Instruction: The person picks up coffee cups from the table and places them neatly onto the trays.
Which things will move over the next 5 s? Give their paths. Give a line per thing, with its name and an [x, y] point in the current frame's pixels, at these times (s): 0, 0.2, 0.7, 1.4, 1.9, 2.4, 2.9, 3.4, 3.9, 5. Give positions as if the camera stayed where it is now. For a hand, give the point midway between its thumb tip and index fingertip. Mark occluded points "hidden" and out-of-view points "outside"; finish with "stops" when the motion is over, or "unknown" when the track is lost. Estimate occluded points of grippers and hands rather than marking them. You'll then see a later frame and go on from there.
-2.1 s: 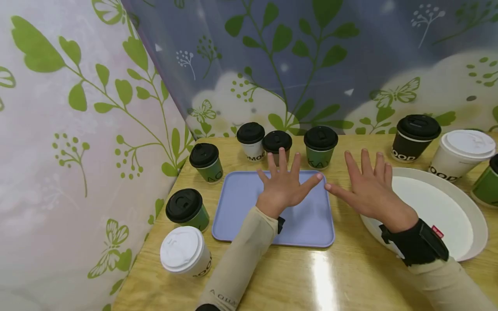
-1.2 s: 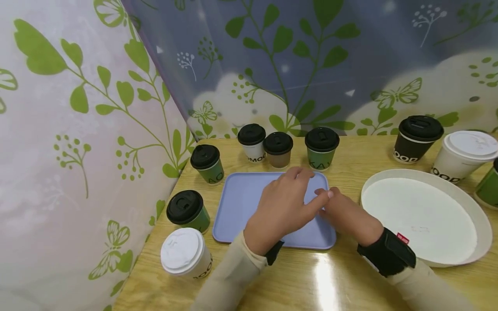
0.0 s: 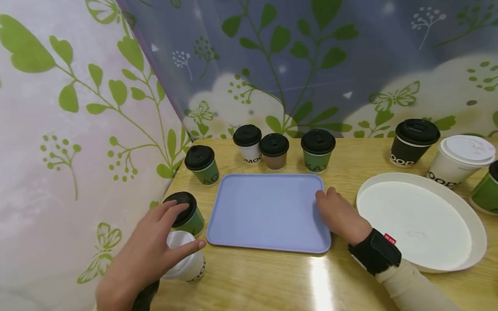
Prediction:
white paper coffee cup with white lid: [185, 258] [185, 258] [185, 258] [186, 256] [189, 255] [191, 254] [197, 252] [211, 240] [232, 220] [263, 191]
left hand: [199, 219] [198, 225] [200, 232] [201, 252] [197, 246] [200, 244] [204, 240] [218, 228] [237, 210] [268, 184]

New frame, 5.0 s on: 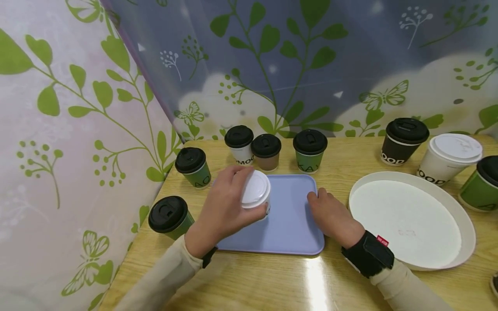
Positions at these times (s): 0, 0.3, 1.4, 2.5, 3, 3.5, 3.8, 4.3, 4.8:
white paper coffee cup with white lid: [254, 194] [260, 190] [255, 177] [240, 179] [238, 178] stops
left hand: [259, 186] [264, 180] [255, 164] [242, 166] [239, 165] stops

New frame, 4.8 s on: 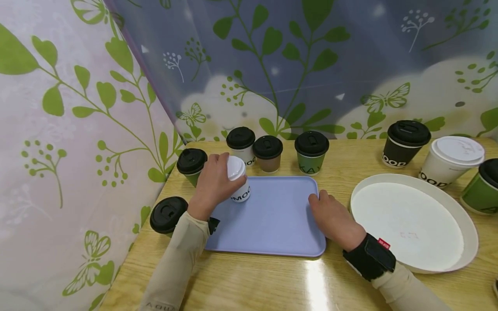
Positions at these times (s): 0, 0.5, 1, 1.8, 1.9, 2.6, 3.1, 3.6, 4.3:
white paper coffee cup with white lid: [237, 179] [235, 178] [230, 177] [226, 178] stops

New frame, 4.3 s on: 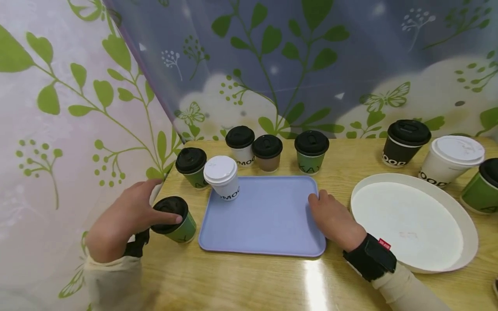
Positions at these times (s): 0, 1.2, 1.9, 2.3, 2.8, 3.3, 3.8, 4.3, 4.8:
green paper coffee cup with black lid: [175, 220] [176, 221] [183, 212] [191, 210] [194, 209] [199, 211] [206, 215] [208, 218] [211, 218]
left hand: [176, 197] [183, 206] [188, 199] [196, 197] [200, 196] [204, 197] [211, 201] [215, 203] [218, 204]

